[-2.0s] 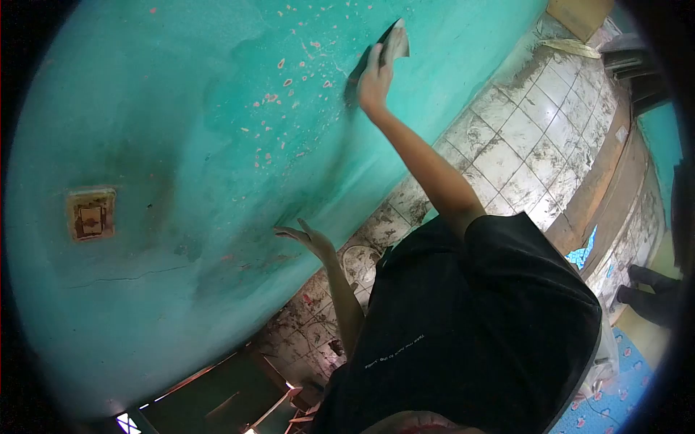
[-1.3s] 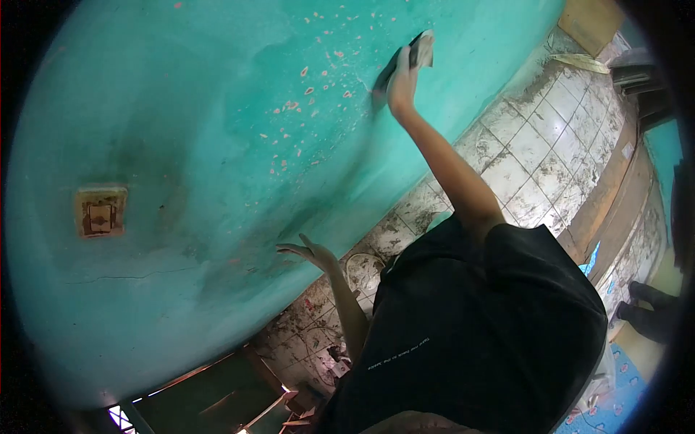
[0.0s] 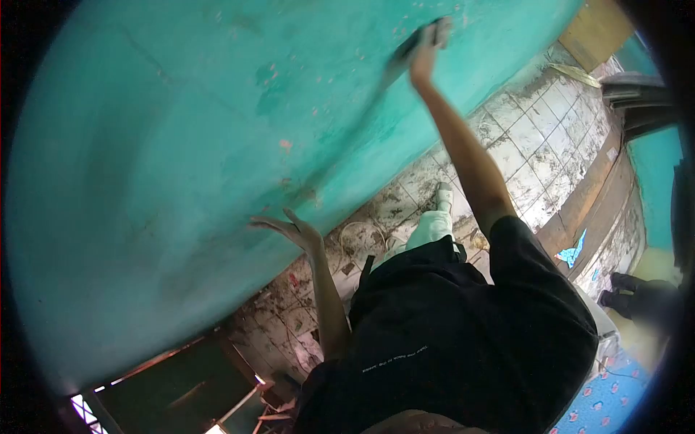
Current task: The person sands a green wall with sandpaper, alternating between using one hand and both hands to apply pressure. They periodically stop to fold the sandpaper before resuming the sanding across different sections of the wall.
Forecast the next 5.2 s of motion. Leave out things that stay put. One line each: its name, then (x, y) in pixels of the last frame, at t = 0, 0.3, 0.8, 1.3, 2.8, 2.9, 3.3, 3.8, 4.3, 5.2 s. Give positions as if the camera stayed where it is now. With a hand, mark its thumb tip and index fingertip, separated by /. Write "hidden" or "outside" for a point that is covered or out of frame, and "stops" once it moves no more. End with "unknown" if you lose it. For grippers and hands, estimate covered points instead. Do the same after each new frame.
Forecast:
folded sheet of sandpaper: (437, 35) (321, 142) (331, 150) (377, 109) (433, 77) (404, 90) (436, 66) (451, 50) (460, 44) (493, 23)
left hand: (284, 206)/(251, 217) (275, 212)/(240, 221) (279, 214)/(244, 221) (283, 220)/(254, 224) unknown
right hand: (423, 26)/(446, 19) (311, 153)/(329, 121) (310, 168)/(329, 140) (360, 112)/(382, 96) (421, 72)/(432, 71) (391, 84)/(413, 81) (409, 66)/(430, 60) (445, 40)/(459, 40) (452, 35)/(466, 35) (491, 16)/(493, 16)

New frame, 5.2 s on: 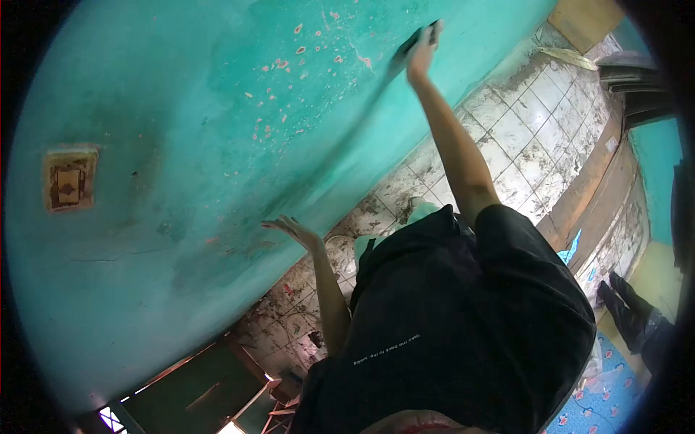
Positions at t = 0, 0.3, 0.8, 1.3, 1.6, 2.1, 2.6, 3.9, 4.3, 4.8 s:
folded sheet of sandpaper: (432, 35) (354, 100) (387, 68) (359, 89) (382, 72) (376, 78) (341, 116) (323, 154) (293, 189) (315, 159)
left hand: (279, 216)/(260, 223) (290, 197)/(266, 208) (292, 192)/(273, 205) (294, 203)/(272, 212) (283, 233)/(268, 238) (256, 262)/(244, 263) (247, 283)/(237, 284) (248, 272)/(239, 272) (251, 263)/(244, 264) (249, 253)/(241, 254)
right hand: (425, 28)/(434, 23) (330, 115)/(350, 89) (370, 72)/(393, 56) (336, 104)/(361, 77) (357, 78)/(385, 60) (360, 75)/(386, 59) (313, 120)/(341, 98) (307, 155)/(331, 136) (279, 199)/(298, 178) (298, 164)/(322, 145)

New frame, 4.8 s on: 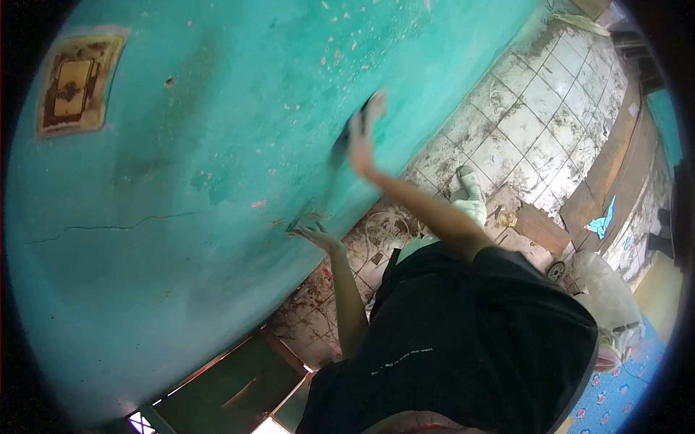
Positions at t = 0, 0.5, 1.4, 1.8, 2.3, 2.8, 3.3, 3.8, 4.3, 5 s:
folded sheet of sandpaper: (372, 109) (416, 54) (431, 170) (452, 180) (457, 170) (304, 190) (326, 172) (336, 160) (352, 147) (292, 219)
left hand: (296, 225)/(285, 230) (311, 209)/(299, 218) (410, 181)/(408, 171) (445, 184)/(445, 166) (451, 177)/(453, 162) (310, 169)/(294, 192) (321, 152)/(311, 177) (335, 135)/(326, 161) (351, 128)/(340, 150) (297, 190)/(290, 206)
right hand: (354, 115)/(378, 94) (402, 51)/(423, 41) (435, 154)/(446, 143) (456, 172)/(461, 159) (460, 160)/(460, 147) (492, 85)/(480, 82) (486, 71)/(470, 63) (444, 29)/(447, 30) (437, 26)/(439, 30) (456, 18)/(449, 30)

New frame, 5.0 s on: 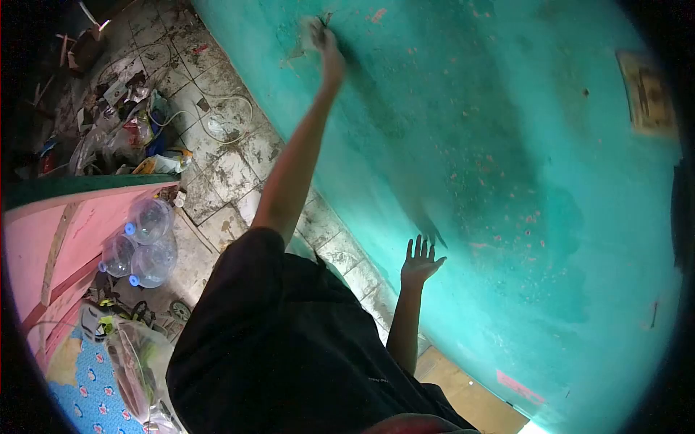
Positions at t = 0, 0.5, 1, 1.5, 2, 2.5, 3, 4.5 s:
folded sheet of sandpaper: (314, 33) (393, 146) (386, 148) (384, 140) (369, 91) (351, 63) (331, 35) (354, 104)
left hand: (346, 51)/(329, 36) (411, 163)/(398, 137) (408, 159)/(396, 133) (405, 154)/(388, 129) (394, 108)/(375, 81) unknown
right hand: (447, 257)/(434, 245) (452, 272)/(440, 255) (426, 252)/(415, 240) (449, 256)/(439, 238) (448, 246)/(438, 240) (454, 261)/(441, 242) (451, 270)/(441, 263) (440, 262)/(427, 251)

